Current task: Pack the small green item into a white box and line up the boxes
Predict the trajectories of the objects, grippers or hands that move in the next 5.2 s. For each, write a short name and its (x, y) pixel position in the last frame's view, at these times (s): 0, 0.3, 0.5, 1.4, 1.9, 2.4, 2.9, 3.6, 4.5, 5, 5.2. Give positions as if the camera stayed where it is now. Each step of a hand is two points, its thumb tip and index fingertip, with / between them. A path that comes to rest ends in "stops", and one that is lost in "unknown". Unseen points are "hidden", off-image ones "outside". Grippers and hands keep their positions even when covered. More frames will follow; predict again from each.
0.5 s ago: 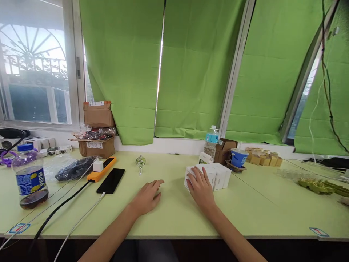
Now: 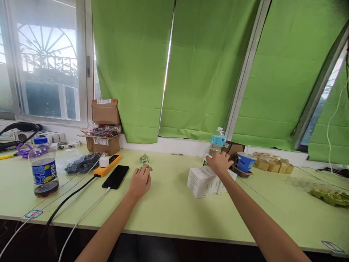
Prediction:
small round green glass bottle: (145, 159) (145, 159) (145, 159) (144, 161) (143, 159) (152, 170) (152, 174) stops
small shiny bottle cap: (144, 170) (144, 170) (144, 170) (144, 170) (144, 168) (137, 167) (145, 168) hidden hidden hidden hidden
small white box with green picture: (207, 161) (204, 160) (196, 161) (175, 173) stops
left hand: (149, 175)/(153, 172) (138, 169)/(139, 165) (139, 170)/(139, 164) (146, 175)/(143, 162) (144, 174)/(146, 171) (142, 173)/(141, 174) (147, 168)/(146, 165) (150, 167)/(151, 166) (151, 171)/(151, 167) (152, 172)/(151, 169) (151, 171)/(150, 169)
right hand: (210, 157)/(216, 156) (208, 163)/(209, 163) (198, 159)/(200, 159) (147, 162)/(151, 157) (142, 161)/(145, 158) (150, 171)/(153, 166) (149, 176)/(151, 171) (145, 178)/(146, 170) (146, 177)/(145, 171) (151, 177)/(145, 170) (150, 177)/(146, 171)

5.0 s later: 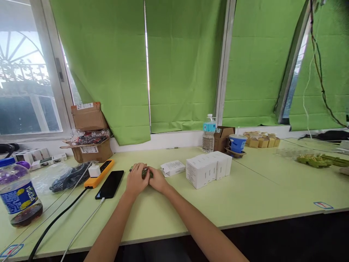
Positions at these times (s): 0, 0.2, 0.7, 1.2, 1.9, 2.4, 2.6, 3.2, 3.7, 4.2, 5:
small white box with green picture: (173, 168) (173, 168) (173, 168) (173, 168) (173, 168) (173, 168) (173, 168) (173, 168) (172, 167) (168, 166) (152, 174)
left hand: (148, 171)/(147, 169) (147, 171)/(146, 169) (135, 165)/(132, 162) (134, 173)/(134, 167) (137, 164)/(136, 164) (146, 166)/(145, 163) (146, 168)/(145, 167) (147, 169)/(143, 171) (152, 177)/(149, 171) (153, 171)/(149, 170) (151, 168)/(145, 165)
right hand: (148, 177)/(141, 171) (147, 178)/(141, 172) (142, 180)/(143, 174) (143, 180)/(144, 173) (142, 180)/(143, 174) (142, 182)/(141, 175) (141, 182)/(141, 175) (145, 179)/(148, 178) (163, 173)/(168, 166) (164, 170)/(164, 167) (155, 164)/(152, 168)

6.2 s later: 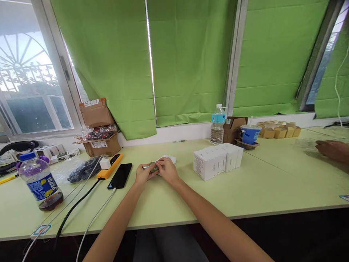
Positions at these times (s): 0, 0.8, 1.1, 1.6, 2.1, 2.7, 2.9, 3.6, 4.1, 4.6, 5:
small white box with green picture: (166, 162) (166, 162) (163, 162) (156, 163) (158, 164) (158, 163) (159, 163) (159, 160) (157, 164) stops
left hand: (155, 165)/(149, 165) (160, 173)/(156, 164) (157, 171)/(156, 164) (159, 163)/(153, 154) (159, 163)/(152, 152) (155, 159)/(155, 158) (154, 160)/(150, 153) (156, 164)/(156, 155) (154, 162)/(156, 158) (159, 166)/(159, 155) (155, 162)/(157, 158)
right hand: (158, 164)/(155, 165) (159, 163)/(158, 168) (156, 165)/(155, 170) (160, 156)/(156, 157) (162, 152)/(160, 159) (163, 152)/(161, 161) (159, 156)/(159, 155) (155, 170)/(159, 162) (151, 170)/(151, 157) (151, 171)/(157, 161) (152, 172)/(156, 163)

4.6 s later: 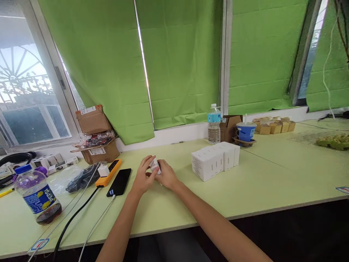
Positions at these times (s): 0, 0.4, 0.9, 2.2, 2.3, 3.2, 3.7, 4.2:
small white box with green picture: (155, 167) (154, 169) (153, 168) (153, 170) (153, 170) (154, 169) (156, 168) (162, 163)
left hand: (157, 170)/(157, 159) (153, 166)/(155, 162) (153, 166)/(153, 162) (150, 164)/(150, 164) (150, 164)/(150, 163) (151, 165)/(152, 161) (159, 173)/(160, 162) (159, 169)/(154, 158)
right hand: (150, 175)/(155, 165) (150, 176)/(154, 166) (150, 176)/(154, 166) (148, 177)/(153, 167) (148, 177)/(153, 167) (148, 178)/(153, 166) (152, 174)/(154, 164) (163, 167)/(164, 158)

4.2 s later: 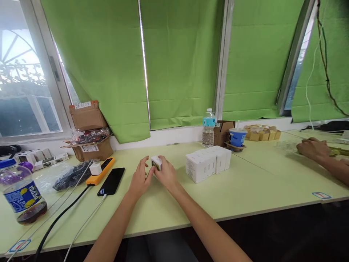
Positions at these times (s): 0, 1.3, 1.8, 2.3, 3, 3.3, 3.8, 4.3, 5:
small white box with green picture: (156, 163) (187, 168) (190, 173) (190, 167) (174, 169) (157, 164) (148, 157) stops
row of white boxes: (208, 163) (208, 163) (208, 163) (211, 160) (197, 163) (178, 159) (169, 154) stops
left hand: (153, 169)/(149, 158) (156, 173)/(152, 163) (197, 183)/(177, 161) (203, 178)/(182, 157) (186, 175)/(171, 158) (167, 169)/(152, 152) (156, 164)/(146, 157) (149, 169)/(148, 165) (150, 169)/(149, 166)
right hand: (156, 167)/(158, 158) (187, 173)/(186, 161) (240, 150)/(233, 149) (226, 150)/(219, 151) (206, 162)/(208, 155) (185, 157)/(189, 150) (176, 153)/(182, 150) (182, 158)/(184, 155) (184, 160)/(185, 156)

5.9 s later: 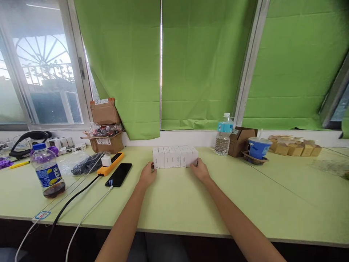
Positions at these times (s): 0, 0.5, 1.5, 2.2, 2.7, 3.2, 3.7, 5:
small white box with green picture: (156, 158) (156, 158) (156, 158) (156, 158) (156, 158) (156, 158) (149, 156) (149, 156)
row of white boxes: (177, 157) (177, 157) (176, 157) (176, 157) (177, 157) (177, 157) (170, 157) (171, 156)
left hand: (156, 170)/(156, 166) (156, 170)/(155, 165) (156, 170)/(155, 166) (156, 170)/(153, 162) (159, 170)/(152, 154) (162, 169)/(153, 154) (155, 165)/(147, 153) (152, 169)/(142, 157)
right hand: (193, 166)/(195, 162) (193, 166)/(194, 162) (192, 161)/(196, 149) (192, 163)/(197, 150) (191, 165)/(196, 156) (190, 162)/(195, 156) (186, 162)/(188, 157) (187, 166)/(187, 159)

